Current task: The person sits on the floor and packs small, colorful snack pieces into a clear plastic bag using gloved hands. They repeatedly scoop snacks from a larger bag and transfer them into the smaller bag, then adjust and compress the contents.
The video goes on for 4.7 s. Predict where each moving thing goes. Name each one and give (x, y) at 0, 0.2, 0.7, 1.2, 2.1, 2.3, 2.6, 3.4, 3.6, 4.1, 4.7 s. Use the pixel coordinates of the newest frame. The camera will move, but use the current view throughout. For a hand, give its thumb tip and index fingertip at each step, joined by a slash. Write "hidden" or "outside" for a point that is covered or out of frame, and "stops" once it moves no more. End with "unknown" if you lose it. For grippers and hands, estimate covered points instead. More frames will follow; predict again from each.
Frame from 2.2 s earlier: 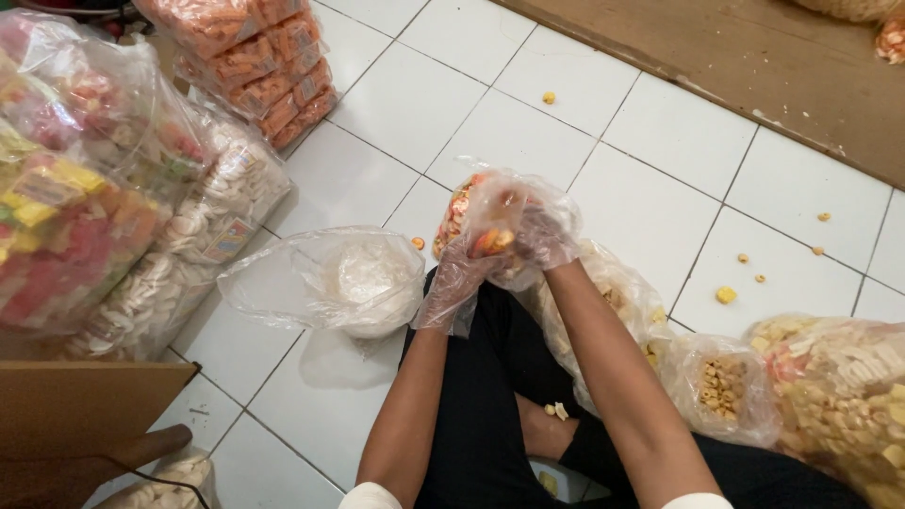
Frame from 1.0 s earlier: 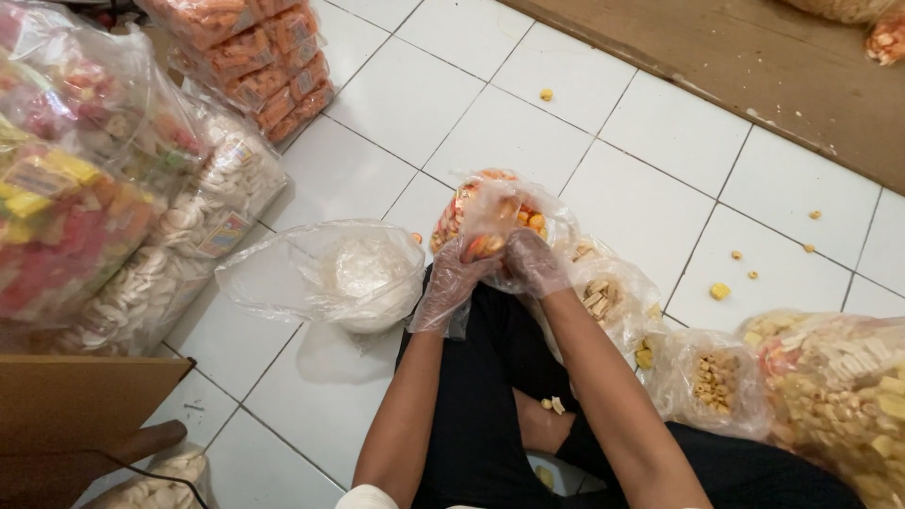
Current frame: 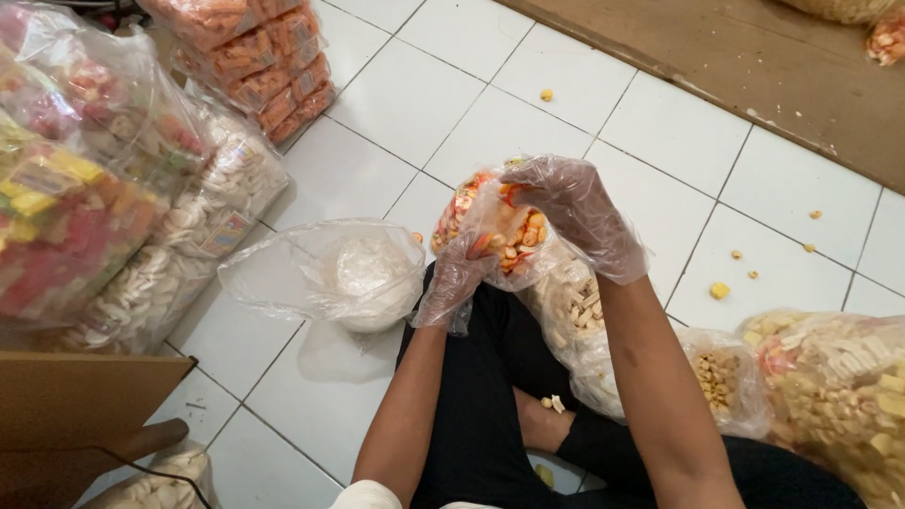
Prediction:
handful of colorful snack pieces: hidden hidden hidden hidden hidden hidden hidden (523, 220) (536, 213) (521, 199) (514, 166)
right hand: (493, 196)/(496, 189) (501, 197)/(501, 187) (509, 186)/(503, 149) (536, 155)/(528, 128) (477, 233)/(481, 231) (481, 247)/(488, 244) (486, 262)/(494, 255) (514, 240)/(518, 229) (515, 229)/(517, 213) (522, 195)/(531, 166) (520, 153)/(507, 147)

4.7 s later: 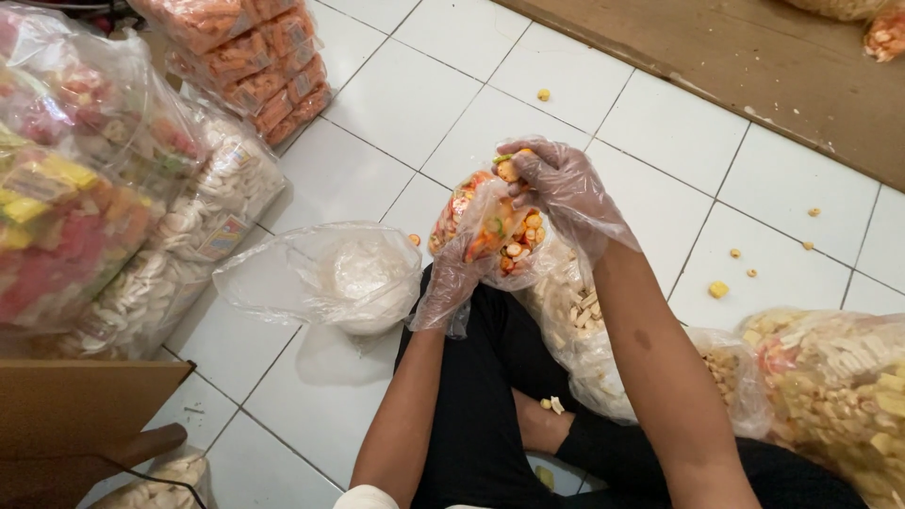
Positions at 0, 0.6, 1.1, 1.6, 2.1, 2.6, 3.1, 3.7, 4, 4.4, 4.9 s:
handful of colorful snack pieces: (511, 167) (527, 192) hidden hidden hidden hidden hidden hidden hidden hidden hidden
handful of colorful snack pieces: hidden hidden hidden hidden hidden hidden (529, 183) (512, 198) hidden hidden hidden
left hand: (509, 256)/(494, 227) (510, 259)/(494, 230) (519, 259)/(500, 225) (515, 258)/(481, 257) (502, 263)/(483, 239) (512, 263)/(495, 237) (510, 260)/(493, 230) (506, 258)/(491, 235) (508, 261)/(490, 235) (508, 264)/(490, 228) (516, 266)/(498, 243)
right hand: (516, 155)/(504, 148) (527, 173)/(518, 166) (509, 192)/(503, 158) (511, 194)/(509, 191) (498, 233)/(498, 240) (486, 212)/(493, 191) (512, 196)/(514, 181) (502, 188)/(495, 183) (500, 198)/(496, 182) (524, 202)/(519, 169) (497, 246)/(488, 193)

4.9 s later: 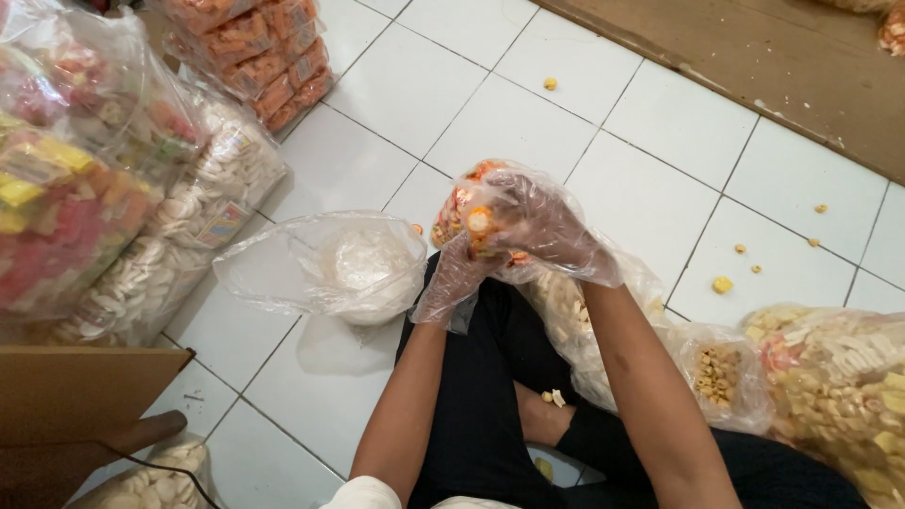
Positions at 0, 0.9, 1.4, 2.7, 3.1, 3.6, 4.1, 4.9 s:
left hand: (522, 257)/(503, 233) (522, 254)/(501, 224) (527, 249)/(497, 238) (518, 247)/(493, 214) (516, 252)/(490, 216) (517, 254)/(492, 220) stops
right hand: (504, 236)/(495, 181) (489, 228)/(501, 157) (479, 256)/(477, 186) (537, 167)/(532, 165) (509, 249)/(516, 238) (499, 235)/(510, 208) (499, 225)/(513, 206) (502, 223)/(510, 203)

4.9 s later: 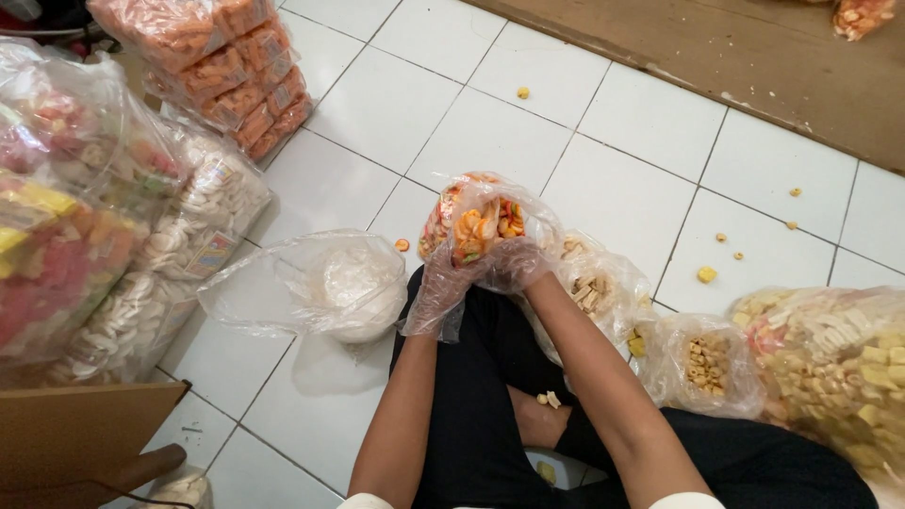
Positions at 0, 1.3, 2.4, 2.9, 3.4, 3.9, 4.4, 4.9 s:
handful of colorful snack pieces: hidden (525, 201) (499, 182) hidden hidden hidden hidden hidden
right hand: (483, 231)/(490, 210) (510, 197)/(509, 190) (483, 186)/(478, 182) (469, 187)/(483, 181) (486, 206)/(465, 172) (498, 208)/(471, 158) (508, 185)/(505, 192) (495, 207)/(518, 203)

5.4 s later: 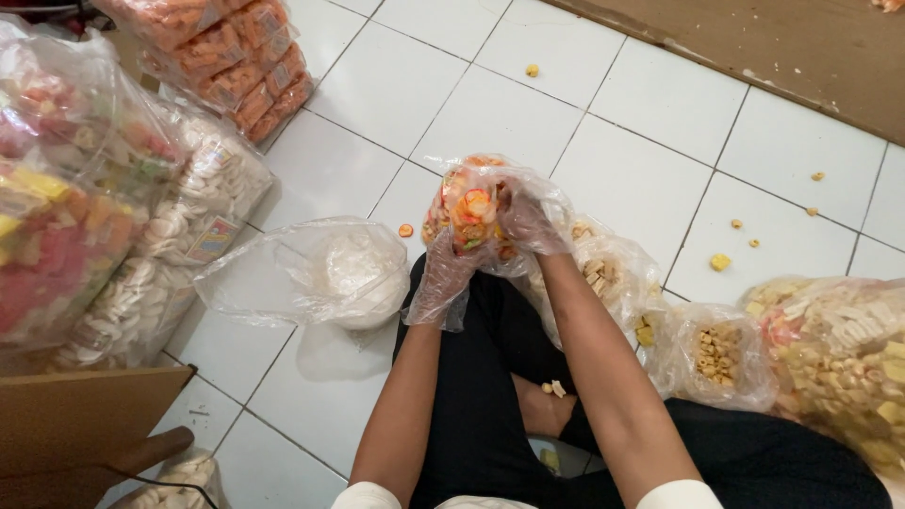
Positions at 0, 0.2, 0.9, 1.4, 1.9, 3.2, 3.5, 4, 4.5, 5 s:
handful of colorful snack pieces: hidden hidden hidden (510, 218) (518, 210) (484, 165) (492, 177) hidden hidden hidden
right hand: (505, 204)/(513, 199) (493, 208)/(500, 201) (497, 204)/(493, 189) (497, 207)/(488, 202) (509, 193)/(503, 189) (476, 141)/(469, 136) (479, 129)/(468, 129) (469, 147)/(472, 127) (483, 154)/(463, 107) (463, 192)/(464, 162)

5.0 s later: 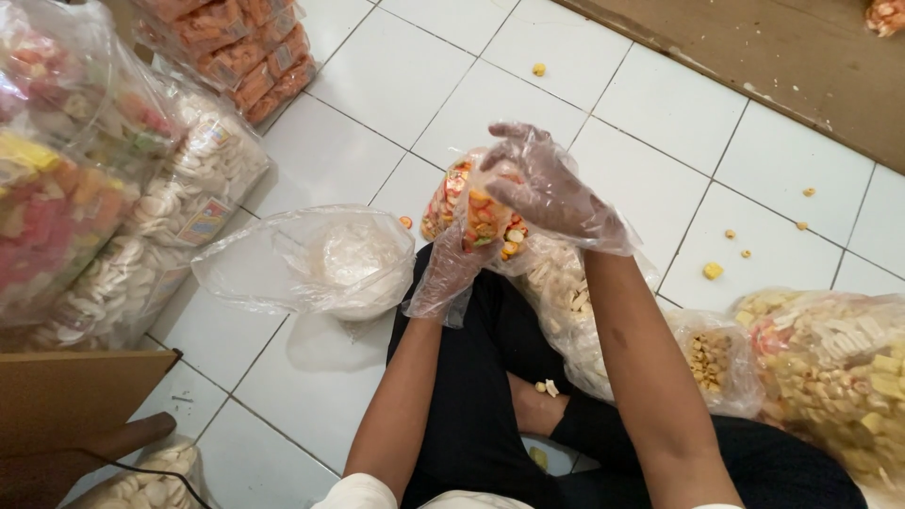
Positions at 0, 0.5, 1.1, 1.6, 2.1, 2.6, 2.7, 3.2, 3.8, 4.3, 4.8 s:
handful of colorful snack pieces: hidden hidden hidden hidden hidden hidden hidden hidden (528, 203) (514, 173) (488, 183)
right hand: (476, 189)/(477, 158) (477, 188)/(468, 194) (512, 199)/(512, 204) (502, 196)/(513, 195) (511, 208)/(521, 207) (507, 207)/(515, 207) (507, 208)/(515, 208) (501, 197)/(504, 196) (507, 215)/(518, 197) (509, 183)/(524, 162) (491, 184)/(496, 181)

